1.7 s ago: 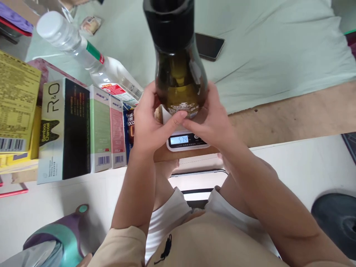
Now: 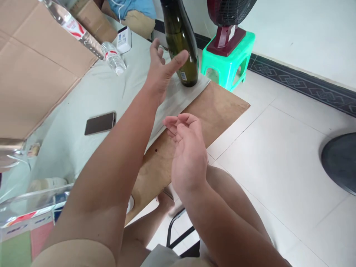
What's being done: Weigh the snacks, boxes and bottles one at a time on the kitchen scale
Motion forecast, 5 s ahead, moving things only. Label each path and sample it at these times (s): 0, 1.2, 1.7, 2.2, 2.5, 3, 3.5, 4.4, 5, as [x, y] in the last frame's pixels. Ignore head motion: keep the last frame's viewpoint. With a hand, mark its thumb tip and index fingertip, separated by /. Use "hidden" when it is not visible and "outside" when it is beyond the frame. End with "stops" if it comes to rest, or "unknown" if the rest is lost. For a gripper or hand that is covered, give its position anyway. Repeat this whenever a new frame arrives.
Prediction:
dark green glass bottle: [181, 43] hidden [135, 127] stops
clear bottle with red and green labels: [31, 208] [31, 208] [9, 216] outside outside outside outside [100, 82] [160, 64]
left hand: [179, 56]/[161, 41] outside outside outside outside/[26, 262] outside outside [135, 105]/[107, 78] [172, 79]/[156, 59]
right hand: [178, 123]/[173, 120] [36, 236]/[26, 216] [25, 231]/[20, 210] [30, 244]/[13, 220] [34, 245]/[22, 216] unknown

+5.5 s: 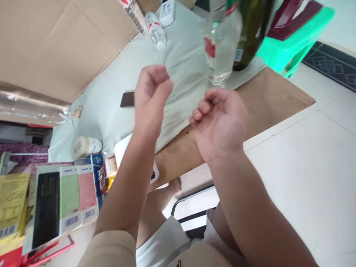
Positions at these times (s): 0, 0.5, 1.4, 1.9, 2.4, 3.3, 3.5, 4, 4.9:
pastry in clear wrapper: [111, 165] [112, 170] [106, 168] [123, 160] [123, 160] [123, 160] [127, 159] [131, 144] [137, 162]
left hand: [174, 79]/[165, 72] [78, 181]/[91, 172] [5, 242]/[50, 198] [75, 208]/[95, 178] [106, 202]/[113, 169] [95, 203]/[105, 172] [100, 207]/[107, 173] [96, 213]/[104, 181] outside/[44, 226]
right hand: [223, 74]/[211, 99] [111, 164]/[111, 163] [97, 186]/[74, 187] [132, 162]/[127, 153] [137, 155]/[135, 146] [121, 167]/[117, 150] [133, 175]/[121, 153] [137, 158]/[128, 140] [112, 194]/[103, 178]

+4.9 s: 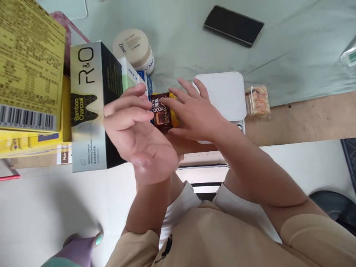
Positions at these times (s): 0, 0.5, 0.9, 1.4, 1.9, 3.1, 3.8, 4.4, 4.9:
brown cocoa snack packet: [161, 112] [179, 101] [220, 101] [223, 101] [221, 101] [265, 94] [270, 92] stops
yellow packet: [174, 110] [174, 110] [174, 110] [174, 110] [174, 110] [174, 110] [175, 103] [219, 84] [227, 90]
left hand: [83, 185]/[153, 121] [106, 148]/[160, 127] [198, 124]/[204, 112] [211, 109]/[204, 107] [213, 112]/[207, 109] [206, 89]/[196, 97] [178, 116]/[177, 95] [222, 100]/[226, 83] [232, 105]/[236, 81]
right hand: [170, 130]/[162, 105] [181, 116]/[180, 100] [222, 124]/[225, 102] [241, 101]/[239, 86] [215, 120]/[215, 98] [259, 114]/[255, 83] [279, 106]/[276, 83] [230, 108]/[226, 84] [232, 109]/[220, 85]

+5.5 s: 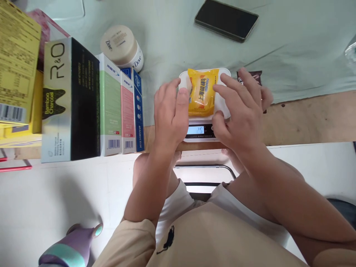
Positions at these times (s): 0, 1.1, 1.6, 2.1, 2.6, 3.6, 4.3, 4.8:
yellow packet: [202, 93] [228, 67] [286, 85] [274, 91] stops
silver and black R&O toothpaste box: [68, 100] [68, 100] [68, 100] [68, 100] [68, 100] [339, 122] [318, 119] [268, 123]
left hand: [186, 87]/[187, 82] [217, 119]/[226, 88] [215, 114]/[222, 94] [213, 147]/[235, 136] unknown
right hand: [219, 112]/[211, 88] [221, 112]/[213, 92] [288, 88]/[288, 85] [301, 89]/[283, 79] [136, 147]/[124, 122] unknown

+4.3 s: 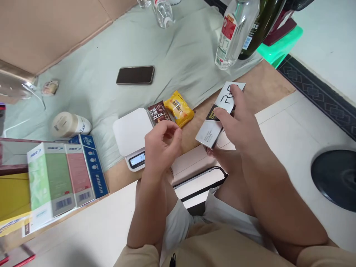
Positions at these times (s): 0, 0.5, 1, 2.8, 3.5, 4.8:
silver and black R&O toothpaste box: [220, 115] [190, 133] [189, 135] [37, 185] stops
blue toothpaste box: [95, 165] [95, 165] [95, 165] [95, 165] [95, 165] [101, 173]
green and white toothpaste box: [50, 180] [50, 180] [50, 180] [50, 180] [50, 180] [68, 194]
pink and white toothpaste box: [79, 173] [79, 173] [79, 173] [79, 173] [79, 173] [82, 182]
left hand: [181, 132]/[182, 134] [140, 135]/[139, 140] [121, 141]/[120, 146] outside [99, 202]/[81, 215] [102, 204]/[82, 217]
right hand: [217, 109]/[230, 87] [200, 132]/[200, 120] [196, 137]/[187, 116] [86, 193]/[50, 199] [104, 207]/[102, 187] [112, 195]/[106, 180]

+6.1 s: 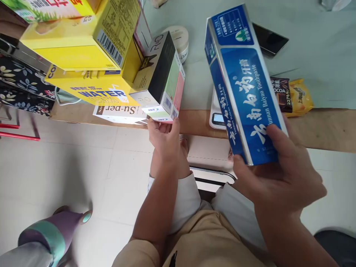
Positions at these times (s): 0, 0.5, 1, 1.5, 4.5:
blue toothpaste box: [245, 89] [273, 78] [254, 82] [265, 80] hidden
left hand: [175, 118]/[163, 114] [182, 119]/[167, 120] [179, 133]/[163, 126] [240, 118]/[242, 111] [299, 165]/[296, 155]
right hand: [230, 153]/[269, 124] [251, 133]/[288, 101] [236, 120]/[256, 97] [280, 127]/[285, 106] unknown

